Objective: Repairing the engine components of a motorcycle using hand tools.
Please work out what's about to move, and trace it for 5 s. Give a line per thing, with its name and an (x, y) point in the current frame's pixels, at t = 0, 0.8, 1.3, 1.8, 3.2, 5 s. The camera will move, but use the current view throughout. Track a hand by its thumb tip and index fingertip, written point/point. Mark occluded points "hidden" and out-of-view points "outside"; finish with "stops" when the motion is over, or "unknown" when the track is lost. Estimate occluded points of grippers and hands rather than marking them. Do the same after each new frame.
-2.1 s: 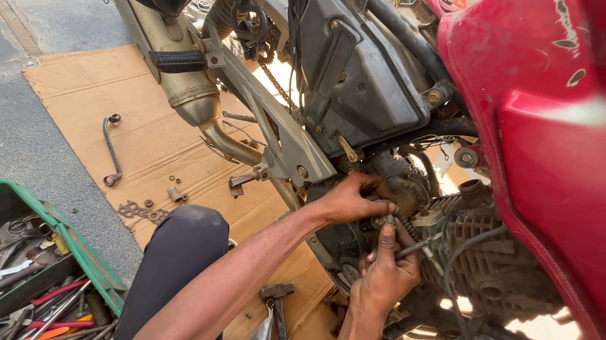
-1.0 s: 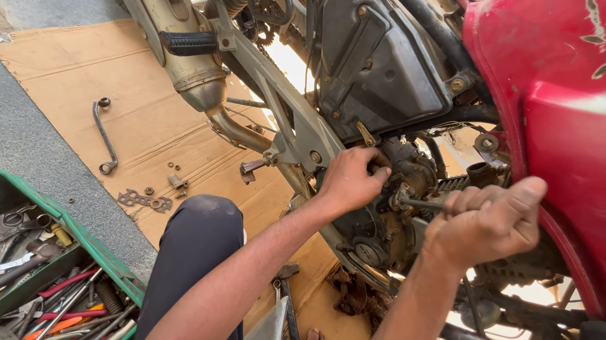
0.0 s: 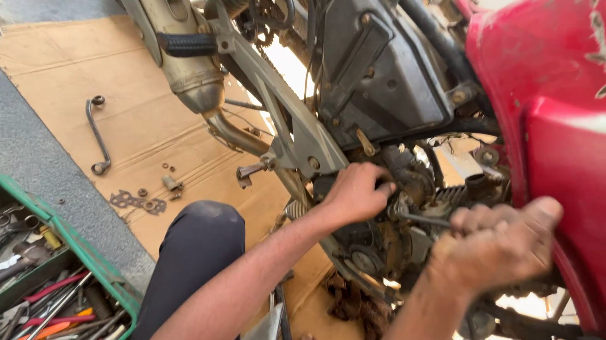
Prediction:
slim dark steel rod tool: (434, 221) (428, 222) (430, 266) (355, 262) hidden (255, 310)
metal-handled hammer: (281, 298) (281, 298) (281, 298) (281, 298) (289, 284) (290, 291)
silver combination spanner: (272, 302) (272, 302) (272, 302) (272, 302) (289, 273) (392, 211)
left hand: (392, 190)/(392, 185) (398, 220)/(393, 207) (395, 217)/(384, 207) (389, 237)/(373, 219) (253, 282)/(263, 276) (361, 201)/(350, 203)
right hand: (569, 212)/(511, 246) (526, 224)/(485, 234) (445, 247)/(422, 249) (368, 237)/(362, 236) (279, 286)/(289, 288) (273, 325)/(281, 329)

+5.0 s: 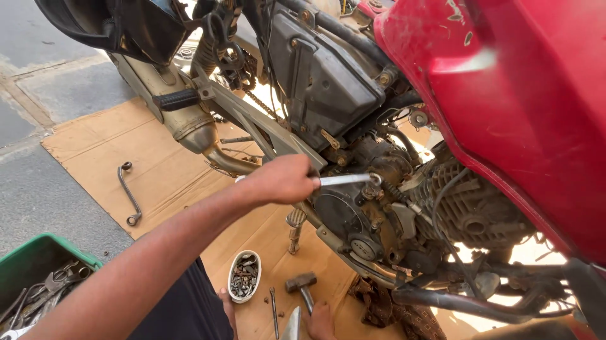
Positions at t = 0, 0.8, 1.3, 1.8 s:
metal-handled hammer: (307, 295) (328, 286) (392, 252) (389, 198)
left hand: (317, 184)/(312, 189) (310, 174)/(310, 183) (308, 177)/(310, 187) (306, 178)/(303, 178)
right hand: (294, 328)/(303, 332) (319, 305)/(326, 318) (391, 278)/(374, 284) (394, 213)/(388, 229)

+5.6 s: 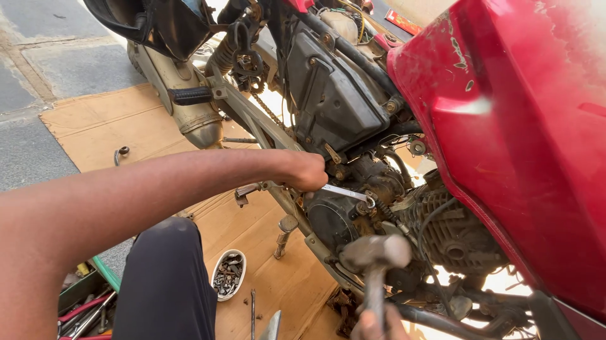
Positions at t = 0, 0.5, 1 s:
metal-handled hammer: hidden (402, 218) (411, 207)
left hand: (314, 184)/(307, 199) (318, 179)/(304, 185) (312, 183)/(299, 192)

